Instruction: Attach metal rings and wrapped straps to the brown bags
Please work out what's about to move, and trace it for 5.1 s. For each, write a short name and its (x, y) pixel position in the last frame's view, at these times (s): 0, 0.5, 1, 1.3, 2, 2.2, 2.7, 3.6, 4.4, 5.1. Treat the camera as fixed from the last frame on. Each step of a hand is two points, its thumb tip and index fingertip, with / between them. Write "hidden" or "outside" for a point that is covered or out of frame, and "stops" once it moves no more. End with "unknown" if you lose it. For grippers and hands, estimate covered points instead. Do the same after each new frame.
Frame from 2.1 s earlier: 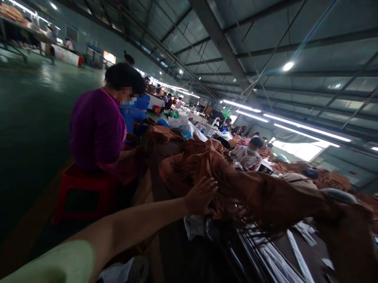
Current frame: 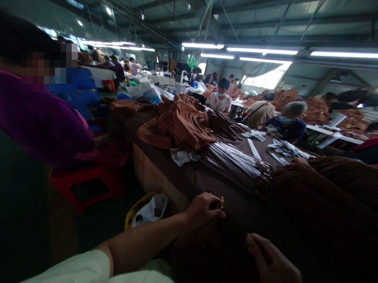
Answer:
brown fringed bag: (216, 252) (214, 270) (217, 279) (214, 281) (213, 278) (213, 277) (213, 279) (207, 270) (180, 226) (186, 213)
gold metal ring: (221, 202) (231, 231) (231, 242) (231, 241) (232, 241) (231, 239) (230, 244) (220, 244) (222, 238) (226, 221)
left hand: (227, 217)/(223, 205) (235, 253)/(232, 232) (235, 262)/(234, 241) (234, 259)/(231, 244) (233, 259)/(232, 237) (233, 256)/(233, 237) (231, 259)/(231, 246) (221, 263)/(221, 247) (220, 246)/(220, 236) (221, 229)/(221, 211)
right hand: (245, 236)/(244, 233) (243, 235)/(239, 232) (236, 240)/(229, 239) (232, 241)/(230, 242) (236, 232)/(228, 233) (234, 241)/(229, 242) (233, 245)/(227, 237) (221, 236)/(215, 235) (224, 231)/(219, 223) (233, 169)/(235, 172)

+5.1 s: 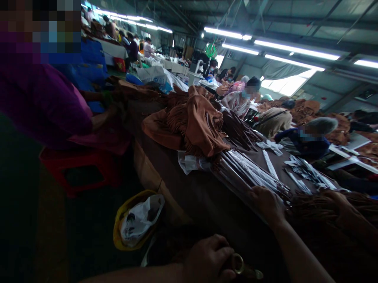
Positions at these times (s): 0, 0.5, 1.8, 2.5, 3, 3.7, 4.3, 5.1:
brown fringed bag: (189, 245) (207, 274) (207, 274) outside outside outside outside outside
white-wrapped strap: hidden (259, 218) outside outside outside outside outside outside
gold metal ring: (237, 263) (238, 261) (236, 258) (237, 258) (237, 259) (238, 259) (238, 262) (243, 274)
left hand: outside/(234, 252) (231, 191)/(229, 192) (255, 272)/(249, 242) (241, 280)/(243, 267) (239, 276)/(244, 267) (240, 276)/(243, 263) outside/(244, 265) outside/(246, 275)
right hand: (251, 192)/(252, 195) (277, 251)/(274, 247) outside outside outside outside outside outside

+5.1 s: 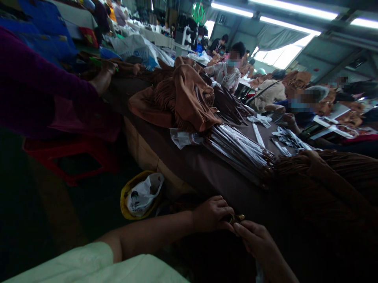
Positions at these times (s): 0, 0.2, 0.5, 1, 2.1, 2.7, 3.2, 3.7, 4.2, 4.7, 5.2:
brown fringed bag: (213, 253) (212, 254) (212, 256) (213, 263) (215, 269) (217, 276) (216, 282) (210, 277) (229, 274) outside (236, 272)
white-wrapped strap: (256, 263) (256, 266) (253, 268) (252, 274) outside outside outside (250, 260) (244, 237) (273, 238) (248, 192)
gold metal ring: (232, 218) (232, 221) (233, 217) (233, 221) (233, 229) (234, 243) (237, 249) hidden hidden hidden hidden
gold metal ring: (274, 251) (274, 251) (274, 251) (274, 251) (274, 251) (274, 251) (274, 251) (274, 251) (274, 251) (274, 251) (281, 257)
left hand: (236, 235)/(233, 216) (235, 237)/(234, 219) (234, 235)/(237, 211) (239, 235)/(231, 221) (235, 245)/(225, 232) (234, 257)/(224, 239) (236, 269)/(228, 244) (237, 254)/(236, 243) (214, 212)/(213, 205) (256, 219)/(254, 194) (322, 266)/(293, 245)
right hand: (234, 223)/(237, 237) (234, 222)/(239, 236) (234, 223)/(235, 235) (240, 225)/(236, 241) (235, 229)/(238, 245) (233, 237)/(242, 254) (241, 238)/(249, 255) (219, 224)/(227, 209) (288, 282)/(278, 269) outside (278, 258)/(284, 248)

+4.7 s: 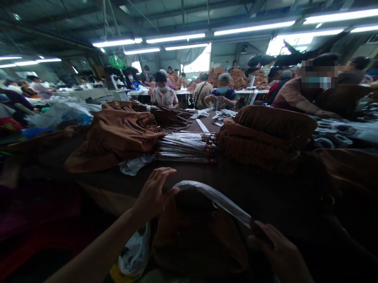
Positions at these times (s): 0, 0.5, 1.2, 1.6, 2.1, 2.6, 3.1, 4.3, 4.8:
brown fringed bag: (200, 240) (191, 240) (194, 242) (195, 242) (196, 243) stops
white-wrapped strap: (213, 194) (171, 175) (172, 184) (174, 184) (177, 186) (178, 186) (177, 187) stops
gold metal ring: (215, 204) (217, 203) (218, 208) (220, 211) (221, 208) (219, 214) (223, 213) (221, 212) (217, 215)
left hand: (179, 190)/(177, 173) (226, 190)/(215, 189) (224, 204)/(215, 202) (225, 205)/(219, 206) (226, 208)/(220, 209) (222, 207)/(215, 207) (227, 208)/(221, 211) (223, 208)/(220, 209) (215, 214)/(215, 215)
right hand: (251, 235)/(250, 224) (221, 205)/(225, 195) (221, 209)/(221, 202) (222, 209)/(223, 202) (221, 212)/(222, 204) (220, 214)/(219, 206) (223, 214)/(224, 206) (221, 214)/(224, 200) (215, 218)/(223, 204)

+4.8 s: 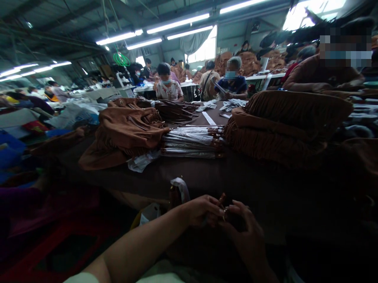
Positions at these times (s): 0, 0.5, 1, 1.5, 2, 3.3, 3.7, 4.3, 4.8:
brown fringed bag: (204, 248) (199, 249) (198, 249) (198, 251) (199, 249) (202, 246) (199, 248) (200, 252) (194, 247)
white-wrapped strap: (181, 187) (180, 188) (180, 188) (180, 188) (180, 188) (181, 189) (180, 186) (180, 188) (174, 182)
gold metal ring: (227, 215) (220, 211) (218, 211) (219, 208) (220, 208) (222, 209) (225, 212) stops
left hand: (224, 216)/(224, 216) (214, 210)/(214, 211) (217, 208)/(213, 209) (217, 204)/(213, 207) (220, 207)/(218, 208) (226, 203)/(224, 208) (227, 202)/(223, 207) (225, 208)/(224, 213) (227, 214)/(218, 210)
right hand: (224, 218)/(233, 204) (220, 215)/(224, 200) (218, 216)/(219, 203) (220, 217)/(224, 202) (222, 215)/(223, 202) (224, 212)/(228, 199) (224, 217)/(230, 202) (224, 217)/(226, 209) (225, 219)/(225, 210)

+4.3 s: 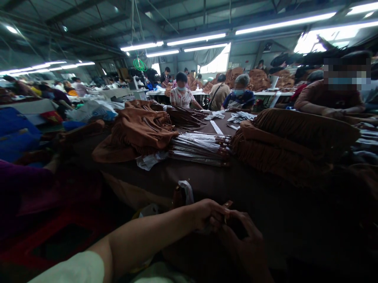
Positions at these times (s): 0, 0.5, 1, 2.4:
brown fringed bag: (201, 253) (196, 247) (198, 245) (198, 243)
white-wrapped strap: (187, 189) (182, 183) (183, 183) (178, 178)
left hand: (229, 214)/(227, 218) (231, 220)/(222, 215) (232, 221)/(224, 217) (228, 212)/(216, 212)

